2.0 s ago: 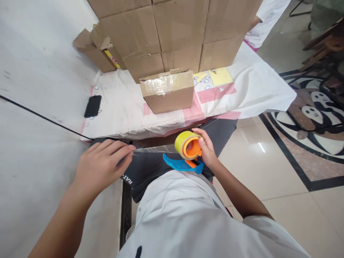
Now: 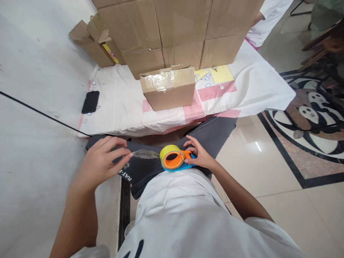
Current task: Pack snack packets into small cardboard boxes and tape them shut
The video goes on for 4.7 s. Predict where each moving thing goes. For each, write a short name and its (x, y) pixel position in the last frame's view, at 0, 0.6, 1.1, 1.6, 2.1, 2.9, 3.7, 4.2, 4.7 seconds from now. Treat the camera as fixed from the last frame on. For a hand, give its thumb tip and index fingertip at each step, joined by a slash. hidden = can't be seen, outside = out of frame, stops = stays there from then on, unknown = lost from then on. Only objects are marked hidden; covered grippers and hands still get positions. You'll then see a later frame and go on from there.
orange and blue tape dispenser with yellow roll: (175, 158) (182, 162) (183, 175) (182, 175) (175, 176) (178, 140) (205, 108) (257, 105) hidden
right hand: (185, 161)/(186, 136) (198, 142)/(187, 134) (177, 155)/(166, 147) (171, 166)/(157, 158) (165, 165)/(162, 160) (191, 143)/(195, 142) (211, 107)/(203, 99) (295, 90)/(271, 88) unknown

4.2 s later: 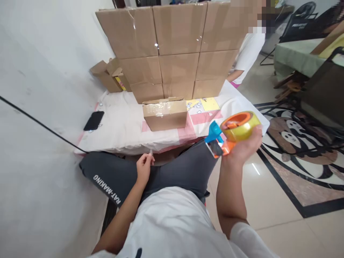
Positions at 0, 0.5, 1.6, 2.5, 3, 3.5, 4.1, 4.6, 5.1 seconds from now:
orange and blue tape dispenser with yellow roll: (232, 132) hidden (208, 104) stops
left hand: (154, 154)/(155, 160) (159, 151)/(157, 149) (164, 137)/(159, 121) (152, 130)/(157, 125) (153, 134)/(156, 136) (150, 131)/(155, 129) (152, 108)/(148, 93) (152, 110)/(154, 102) (152, 111)/(157, 107)

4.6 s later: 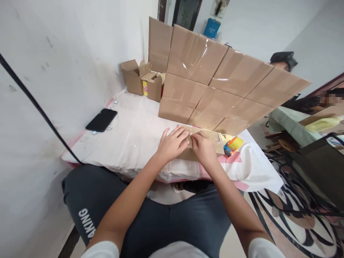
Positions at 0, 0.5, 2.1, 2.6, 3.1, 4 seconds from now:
small cardboard box: (193, 145) (196, 144) (213, 156) (239, 143) (263, 130) hidden
small cardboard box: (134, 78) (134, 78) (134, 78) (134, 78) (134, 78) (130, 70)
left hand: (187, 141)/(191, 131) (187, 141)/(191, 137) (170, 142)/(173, 135) (178, 145)/(179, 138) (171, 133)/(170, 136) (137, 79)/(132, 68)
right hand: (194, 137)/(189, 138) (192, 144)/(189, 141) (230, 170)/(247, 151) unknown

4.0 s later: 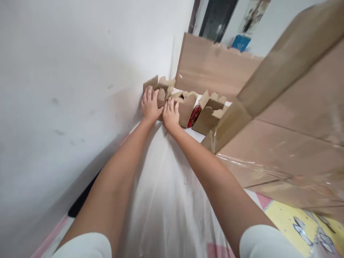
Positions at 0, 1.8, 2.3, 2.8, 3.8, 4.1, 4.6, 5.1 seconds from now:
small cardboard box: (157, 97) (141, 191) outside outside outside outside outside outside
yellow snack packet: hidden hidden outside (201, 195) (218, 197) (218, 197) (218, 197) hidden
left hand: (165, 108)/(160, 94) outside unknown

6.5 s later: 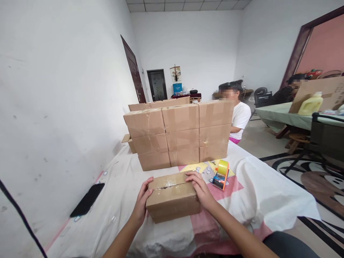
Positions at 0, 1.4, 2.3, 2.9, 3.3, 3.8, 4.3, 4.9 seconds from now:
orange and blue tape dispenser with yellow roll: (221, 175) (221, 175) (221, 175) (221, 175) (221, 175) (219, 172) (228, 166) (245, 170)
left hand: (152, 188)/(153, 181) (150, 189)/(149, 185) (147, 188)/(151, 192) (158, 211)/(154, 196) (161, 209)/(164, 189) (175, 209)/(167, 192) (173, 207)/(166, 192) (239, 178)/(240, 184)
right hand: (192, 181)/(186, 183) (192, 179)/(186, 182) (192, 179)/(185, 182) (192, 178)/(186, 183) (189, 178)/(183, 184) (213, 172)/(226, 164) (224, 159)/(233, 156) (254, 164)/(245, 163)

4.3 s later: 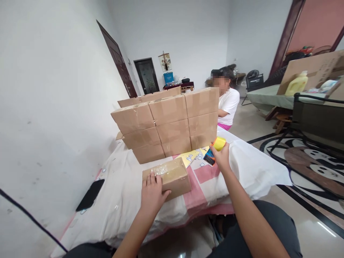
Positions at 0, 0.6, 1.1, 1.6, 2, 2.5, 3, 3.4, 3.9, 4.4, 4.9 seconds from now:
orange and blue tape dispenser with yellow roll: (215, 150) (225, 152) (226, 154) (227, 154) (229, 154) (233, 154) (229, 155) (227, 155) (236, 149) (238, 154) (220, 159)
left hand: (167, 190)/(161, 179) (221, 160)/(221, 164) (222, 169)/(223, 176) (219, 188)/(223, 195) (220, 188)/(222, 195) (225, 191)/(222, 188) (219, 197)/(220, 187) (221, 191)/(219, 193) (209, 186)/(209, 199) (200, 184)/(201, 193) (197, 181)/(199, 186)
right hand: (211, 145)/(219, 141) (231, 146)/(225, 146) (231, 150)/(224, 155) (233, 140)/(228, 145) (232, 138)/(228, 145) (236, 136)/(229, 143) (229, 136)/(223, 143) (224, 138)/(223, 144) (217, 155)/(222, 152) (252, 139)/(237, 140) (217, 146)/(216, 148)

